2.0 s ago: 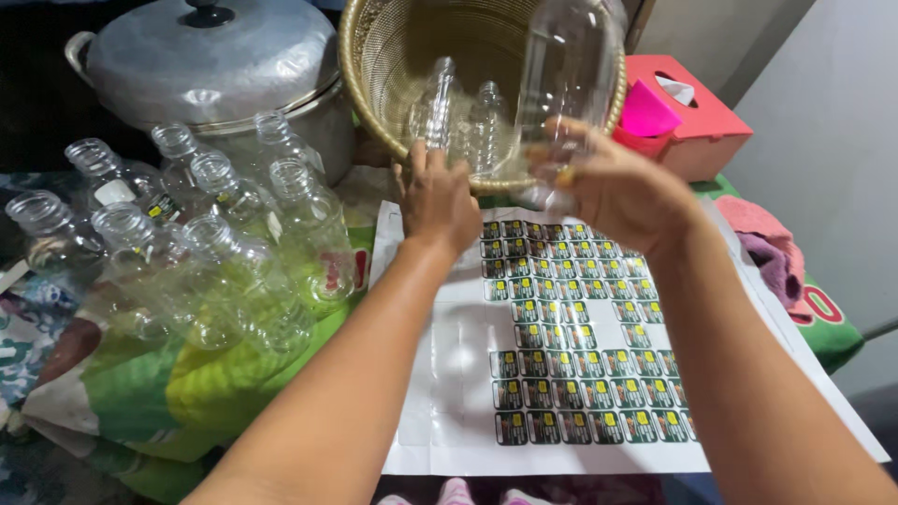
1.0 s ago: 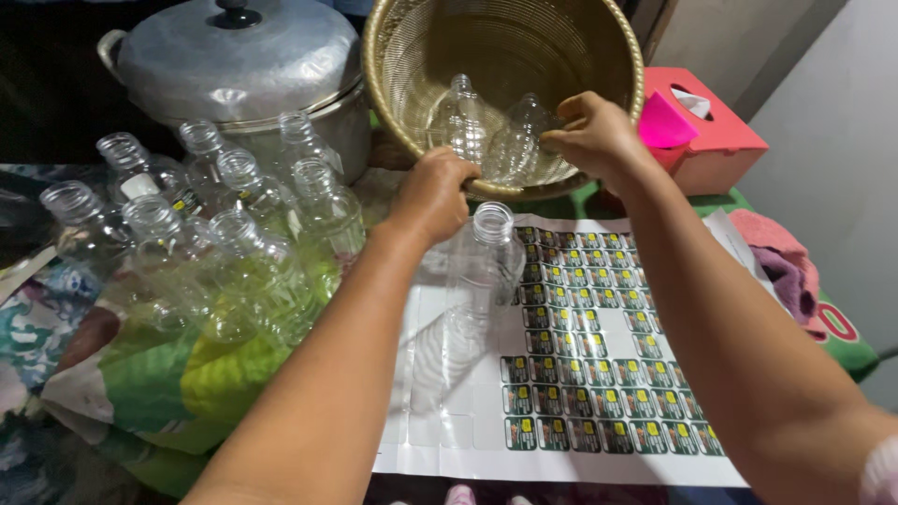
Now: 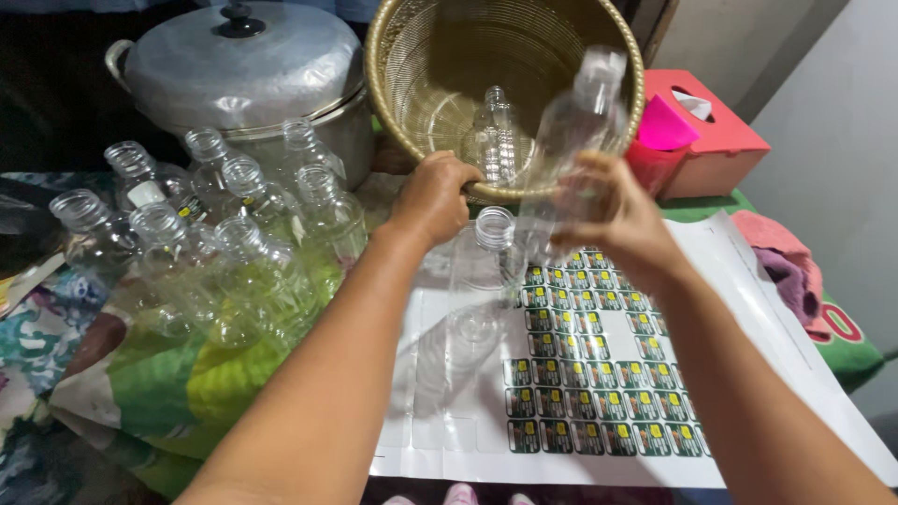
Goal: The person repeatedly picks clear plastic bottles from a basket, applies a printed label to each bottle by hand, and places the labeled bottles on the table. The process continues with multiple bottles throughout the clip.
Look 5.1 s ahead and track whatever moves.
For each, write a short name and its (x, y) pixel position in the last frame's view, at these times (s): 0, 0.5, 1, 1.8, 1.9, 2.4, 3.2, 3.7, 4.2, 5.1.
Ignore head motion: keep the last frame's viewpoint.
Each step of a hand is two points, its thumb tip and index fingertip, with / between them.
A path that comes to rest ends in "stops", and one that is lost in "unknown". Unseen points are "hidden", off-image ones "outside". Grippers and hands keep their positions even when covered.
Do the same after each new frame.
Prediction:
gold plastic basket: (502, 81) (504, 85) (503, 86) (497, 80) (505, 79) (498, 83) (504, 99) (521, 41) (612, 23) (615, 53)
clear plastic bottle: (572, 161) (556, 247) (506, 221) stops
clear plastic bottle: (497, 136) (497, 136) (497, 136) (517, 123) (522, 120) (522, 70) (611, 231) stops
left hand: (461, 191)/(479, 181) (461, 192)/(478, 182) (459, 193)/(478, 178) (466, 183)/(479, 168) (464, 184)/(480, 171) (465, 183)/(474, 169) (463, 123)/(477, 107) (485, 52)/(500, 40) (559, 10)/outside (519, 160)/(514, 131)
right hand: (559, 232)/(573, 158) (540, 302)/(556, 233) (578, 143)/(577, 113) (484, 171)/(493, 142) (485, 165)/(491, 151) (524, 93)/(563, 43) (576, 286)/(627, 213) (684, 179)/(692, 147) outside outside/(702, 0)

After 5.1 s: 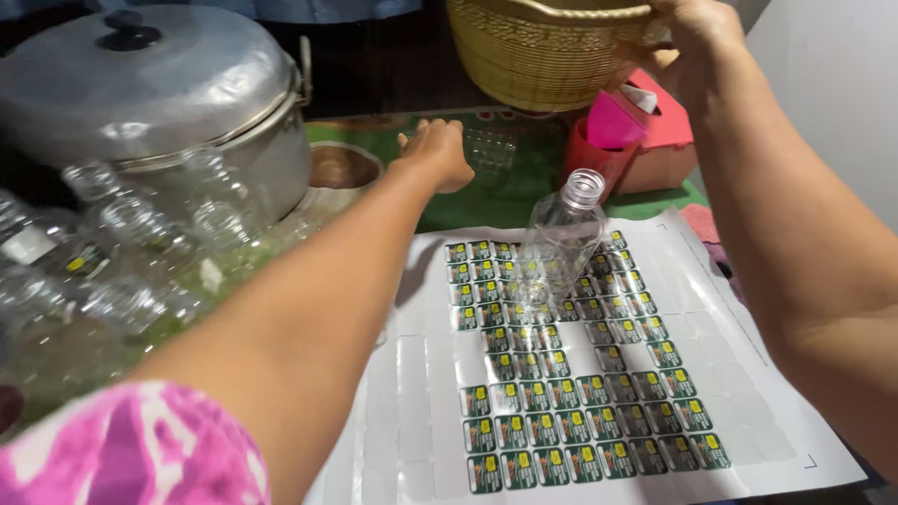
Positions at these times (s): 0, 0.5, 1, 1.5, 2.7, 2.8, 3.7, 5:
gold plastic basket: (554, 49) (578, 69) (609, 95) (651, 130) stops
clear plastic bottle: hidden hidden hidden hidden (338, 301) (335, 296) (359, 186) (358, 292)
clear plastic bottle: (480, 147) (465, 150) (449, 158) (453, 157) (443, 185) (445, 184) (450, 208) (450, 208)
left hand: (460, 173)/(454, 141) (480, 172)/(481, 127) (450, 177)/(466, 130) (453, 206)/(428, 128) (397, 310)/(336, 242) (393, 304)/(329, 243) (392, 226)/(313, 183) (435, 354)/(439, 336)

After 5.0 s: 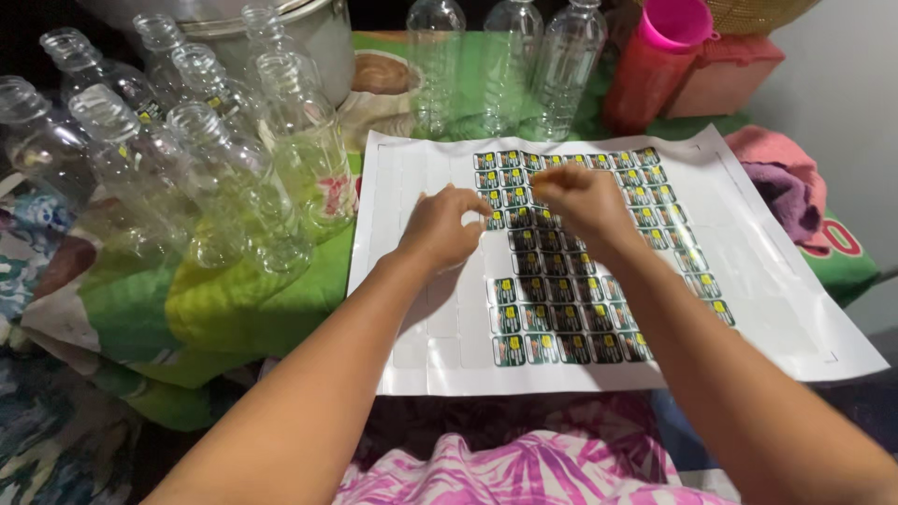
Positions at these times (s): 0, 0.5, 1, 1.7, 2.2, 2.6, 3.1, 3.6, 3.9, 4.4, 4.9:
small printed label: (540, 180) hidden hidden (556, 210) (535, 185) (534, 176) (512, 175) (513, 170) (515, 170) (534, 162) (517, 171)
left hand: (478, 225)/(482, 211) (483, 245)/(484, 219) (482, 247)/(482, 219) (541, 205)/(534, 210) (518, 181)/(517, 191) (512, 185)/(509, 193) (504, 178)/(499, 182) (505, 170)/(502, 175) (501, 186)/(504, 172) (480, 130)/(462, 101) (457, 78)/(385, 42)
right hand: (538, 188)/(537, 182) (498, 259)/(517, 222) (565, 259)/(588, 222) (570, 223)/(566, 212) (542, 214)/(538, 210) (544, 185)/(536, 192) (541, 192)/(533, 192) (560, 152)/(562, 134) (521, 178)/(521, 160) (529, 173)/(535, 165) (508, 187)/(519, 173)

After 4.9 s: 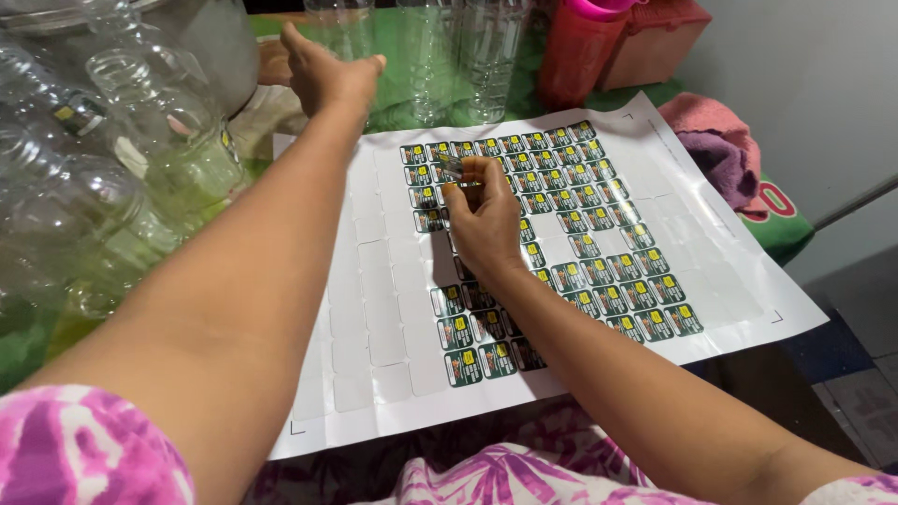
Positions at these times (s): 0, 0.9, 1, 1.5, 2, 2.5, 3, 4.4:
clear plastic bottle: (341, 35) (358, 166) (357, 214) (418, 388) (423, 385) (423, 416) (401, 398) (395, 406)
small printed label: (453, 168) (460, 163) (465, 163) (478, 136) (482, 145) (470, 149) (470, 180) (438, 222)
left hand: (377, 64)/(285, 29) (384, 118)/(365, 124) (397, 154)/(379, 153) (411, 207)/(447, 194) (394, 207)/(436, 210) (417, 214)/(440, 216) (426, 220)/(423, 209) (406, 216)/(412, 212)
right hand: (446, 187)/(457, 171) (453, 177)/(462, 165) (461, 175)/(469, 162) (469, 192)/(483, 140) (473, 196)/(489, 151) (452, 204)/(479, 153) (502, 189)/(497, 183) (469, 220)/(465, 222)

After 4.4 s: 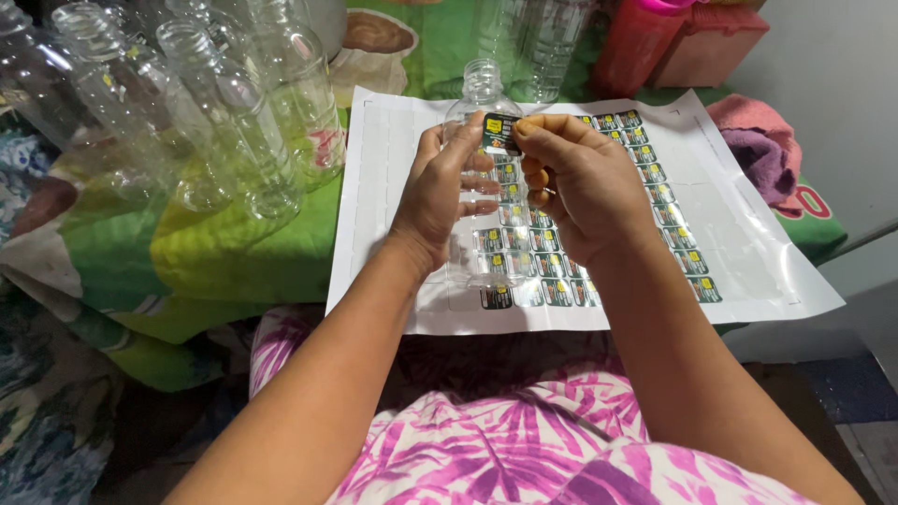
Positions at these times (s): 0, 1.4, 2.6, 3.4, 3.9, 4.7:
left hand: (476, 120)/(474, 134) (470, 118)/(474, 136) (496, 125)/(465, 121) (498, 128)/(465, 124) (498, 130)/(464, 128) (471, 111)/(463, 130)
right hand: (527, 131)/(523, 135) (526, 133)/(523, 142) (525, 124)/(520, 135) (521, 126)/(515, 141) (518, 130)/(514, 143) (499, 147)/(523, 101)

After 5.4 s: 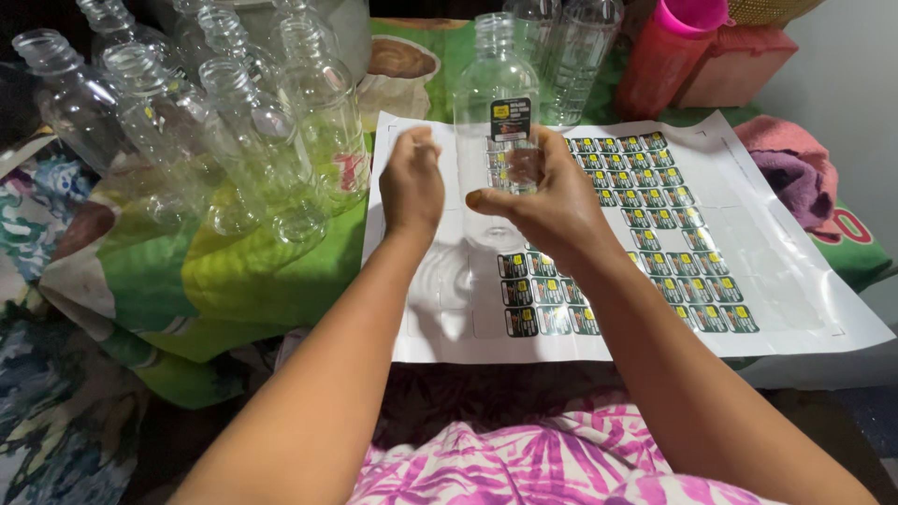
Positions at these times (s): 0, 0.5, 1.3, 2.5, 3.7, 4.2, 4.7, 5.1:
clear plastic bottle: (498, 133) (414, 64) (348, 44) (345, 41) (360, 65) stops
small printed label: (509, 118) (444, 67) (385, 71) hidden hidden hidden hidden hidden
left hand: (427, 137)/(432, 125) (486, 204)/(451, 181) (476, 193)/(439, 151) (477, 195)/(435, 143) (468, 192)/(437, 160) (467, 193)/(439, 158) (518, 221)/(497, 181) (520, 222)/(497, 181)
right hand: (469, 201)/(516, 129) (418, 144)/(460, 69) (365, 125)/(381, 64) (369, 117)/(386, 61) (520, 243)/(520, 201) (642, 217)/(674, 191) (598, 218)/(599, 192) (554, 222)/(555, 190)

